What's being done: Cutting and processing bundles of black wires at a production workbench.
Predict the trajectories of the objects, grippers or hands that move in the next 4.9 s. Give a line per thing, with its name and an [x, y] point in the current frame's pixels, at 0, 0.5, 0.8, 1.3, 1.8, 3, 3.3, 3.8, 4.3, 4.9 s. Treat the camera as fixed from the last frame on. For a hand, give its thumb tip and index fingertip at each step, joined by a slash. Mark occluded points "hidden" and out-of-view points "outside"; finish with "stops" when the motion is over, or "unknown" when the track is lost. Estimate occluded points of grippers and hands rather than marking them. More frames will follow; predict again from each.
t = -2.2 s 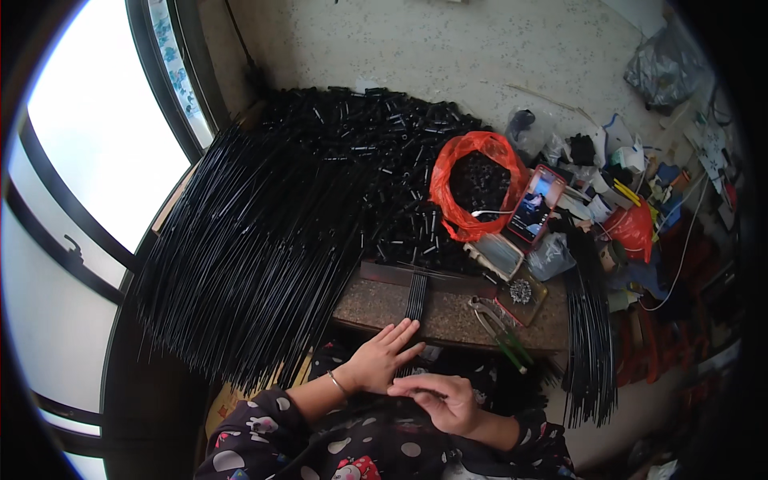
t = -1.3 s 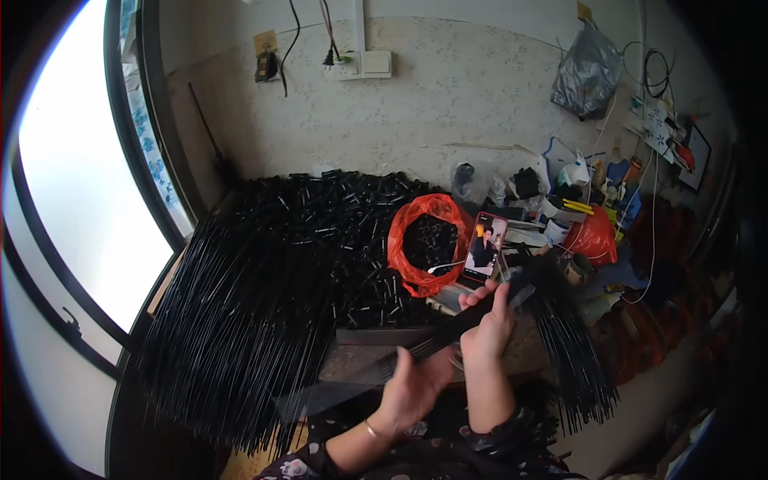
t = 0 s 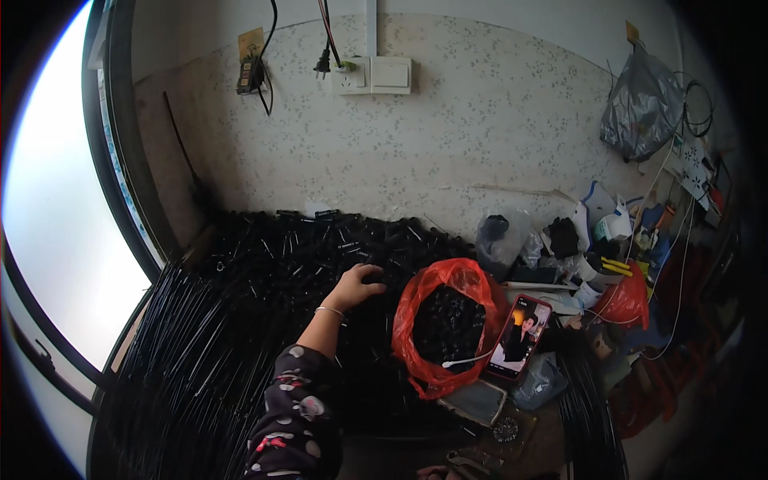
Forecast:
black plastic tubular connector: hidden [340, 269] [297, 335] [340, 413] [375, 463] outside outside outside outside outside
left hand: [381, 289]/[378, 267] [344, 273]/[350, 266] [302, 326]/[305, 326] [340, 402]/[342, 400] [362, 465]/[359, 457] outside outside outside outside outside
right hand: [432, 473]/[420, 473] outside outside outside outside outside stops

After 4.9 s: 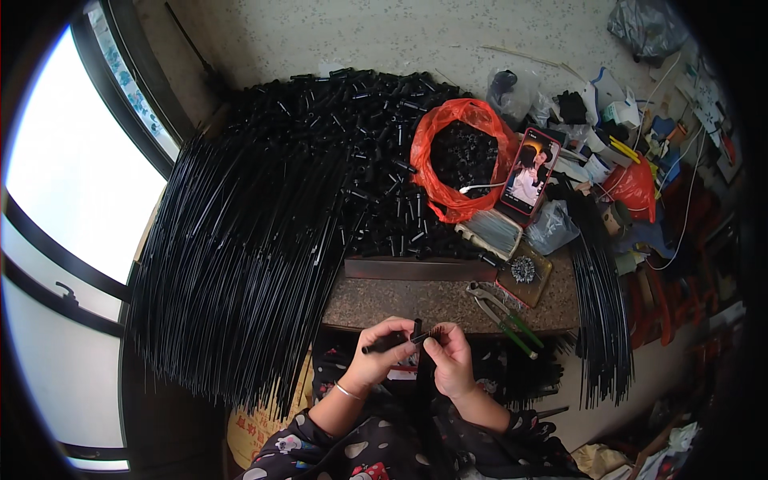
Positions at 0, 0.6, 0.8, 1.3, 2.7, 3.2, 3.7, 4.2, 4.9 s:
bundle of thin black rods: [425, 374] [424, 372] [422, 371] [421, 374] [421, 382] [421, 384] [421, 387] [422, 397] [426, 387]
black plastic tubular connector: [384, 343] [395, 340] [382, 336] [386, 333] [411, 317] [417, 319] [420, 339] [439, 336] [422, 335]
left hand: [414, 347]/[413, 328] [415, 341]/[413, 328] [413, 340]/[415, 330] [411, 340]/[411, 331] [415, 329]/[423, 305] [416, 330]/[417, 312] [411, 352]/[414, 333] [428, 367]/[423, 343] [422, 353]/[428, 336]
right hand: [427, 342]/[432, 331] [429, 337]/[430, 335] [425, 340]/[417, 342] [424, 343]/[413, 344] [424, 351]/[422, 355] [424, 350]/[418, 352] [427, 361]/[421, 356] [439, 360]/[426, 345] [432, 363]/[418, 352]

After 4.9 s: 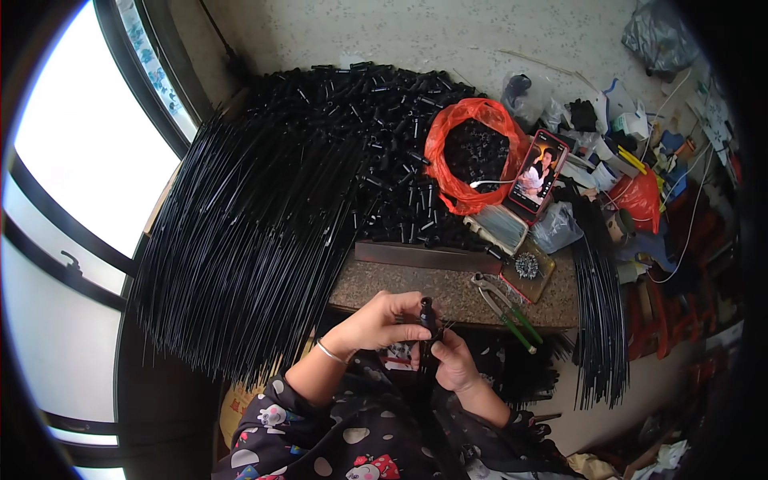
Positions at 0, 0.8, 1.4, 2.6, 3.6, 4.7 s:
bundle of thin black rods: [427, 370] [427, 374] [428, 375] [423, 402] [408, 348] [407, 356]
black plastic tubular connector: [427, 318] [431, 316] [434, 319] [421, 379] [416, 328] [423, 318]
left hand: [426, 335]/[433, 319] [422, 345]/[422, 328] [424, 343]/[415, 337] [412, 374]/[411, 358] [413, 365]/[428, 340] [415, 342]/[423, 312]
right hand: [435, 347]/[422, 336] [438, 340]/[428, 332] [443, 343]/[430, 336] [427, 376]/[416, 367] [419, 366]/[422, 348] [423, 341]/[426, 333]

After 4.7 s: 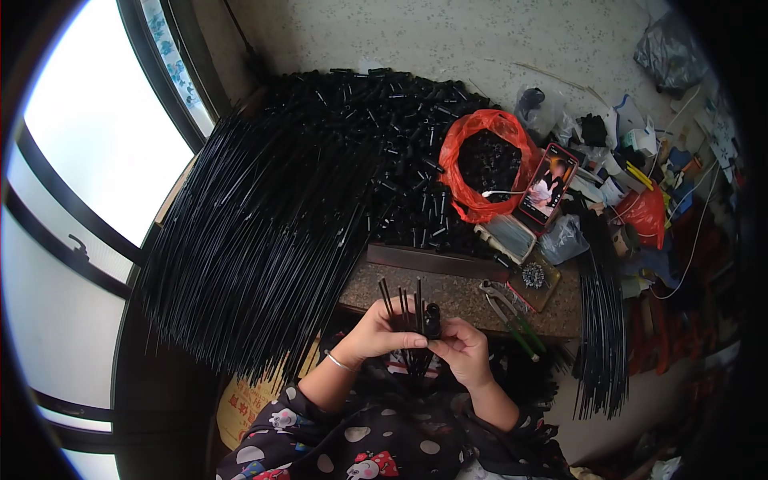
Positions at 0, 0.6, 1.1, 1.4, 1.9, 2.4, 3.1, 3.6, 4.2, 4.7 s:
bundle of thin black rods: [414, 358] [409, 354] [397, 350] [419, 347] [412, 338] [439, 370] [386, 305] [387, 303] [373, 319] [385, 308]
black plastic tubular connector: [432, 320] [417, 321] [409, 348] [426, 309] [414, 316] [447, 352] [393, 281] [394, 268] [375, 296] [401, 284]
green-handled metal pincers: [510, 317] [510, 317] [510, 317] [510, 317] [510, 317] [510, 317] [481, 325] [486, 338] [450, 352] [467, 351]
left hand: [423, 344]/[432, 315] [418, 344]/[425, 317] [407, 365]/[423, 344] [435, 349]/[437, 315] [428, 345]/[434, 331] [453, 351]/[449, 336] [439, 333]/[420, 271] [452, 346]/[418, 264] [433, 360]/[407, 293] [441, 367]/[424, 294]
right hand: [430, 343]/[434, 336] [422, 345]/[426, 340] [419, 363]/[433, 349] [423, 335]/[445, 328] [423, 338]/[440, 321] [455, 359]/[455, 361] [486, 379]/[493, 371] [513, 375]/[521, 364] [472, 372]/[496, 329] [486, 373]/[500, 341]

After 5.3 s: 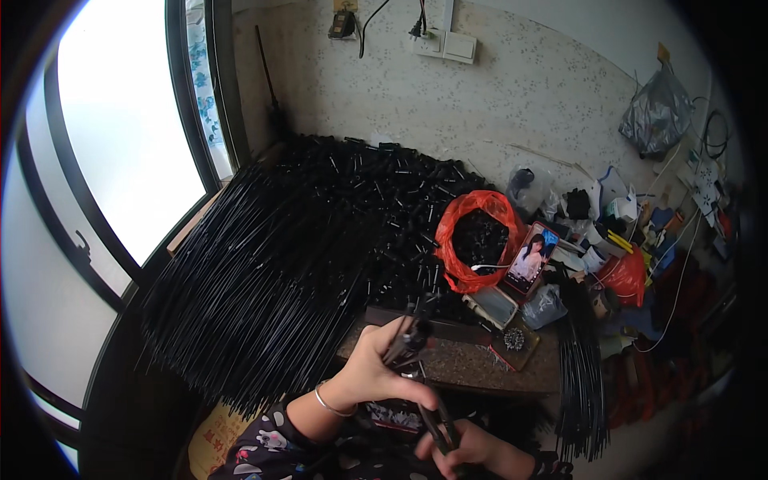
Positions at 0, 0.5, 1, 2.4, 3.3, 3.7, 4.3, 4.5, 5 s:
bundle of thin black rods: [400, 354] [394, 357] [381, 356] [380, 368] [368, 342] [383, 356] [395, 357] [410, 354] [414, 352]
black plastic tubular connector: [416, 337] [411, 342] [390, 336] [390, 363] [374, 336] [388, 343] [408, 342] [427, 345] [431, 340]
green-handled metal pincers: [434, 414] [435, 410] [434, 399] [455, 393] [454, 377] [421, 400] [447, 391] [439, 409] [446, 405]
left hand: [435, 407]/[431, 342] [437, 386]/[417, 355] [436, 385]/[419, 355] [400, 395]/[399, 373] [387, 363]/[391, 350] [414, 368]/[410, 345] [435, 401]/[422, 341] [444, 404]/[434, 342] [456, 385]/[443, 341]
right hand: [434, 461]/[424, 453] [440, 439]/[423, 413] [433, 420]/[440, 405] [497, 412]/[494, 400] [501, 397]/[496, 385] [434, 428]/[440, 391] [462, 416]/[466, 394] [434, 453]/[432, 430] [453, 434]/[436, 408]

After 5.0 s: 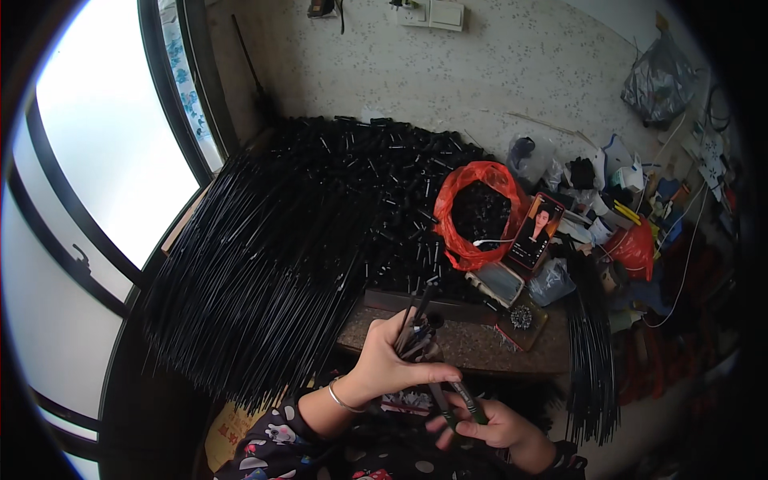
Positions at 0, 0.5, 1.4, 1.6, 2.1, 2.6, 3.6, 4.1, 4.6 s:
bundle of thin black rods: [410, 342] [419, 329] [411, 335] [410, 342] [417, 350] [422, 350] [456, 381] [466, 389] [442, 368]
black plastic tubular connector: [428, 329] [424, 323] [419, 331] [419, 336] [426, 346] [431, 346] [454, 375] [464, 383] [456, 362]
green-handled metal pincers: [450, 394] [459, 372] [495, 304] [495, 304] [507, 298] [506, 314] [551, 336] [561, 332] [538, 340]
left hand: [457, 377]/[441, 329] [465, 359]/[447, 329] [451, 354]/[439, 332] [450, 361]/[435, 339] [452, 367]/[441, 349] [456, 363]/[444, 348] [486, 395]/[474, 334] [486, 406]/[486, 343] [480, 393]/[465, 346]
right hand: [458, 424]/[440, 397] [449, 406]/[450, 405] [520, 322]/[520, 319] [521, 321]/[520, 317] [526, 325]/[528, 313] [522, 327]/[523, 317] [481, 359]/[496, 349] [491, 353]/[505, 345] [462, 379]/[475, 367]

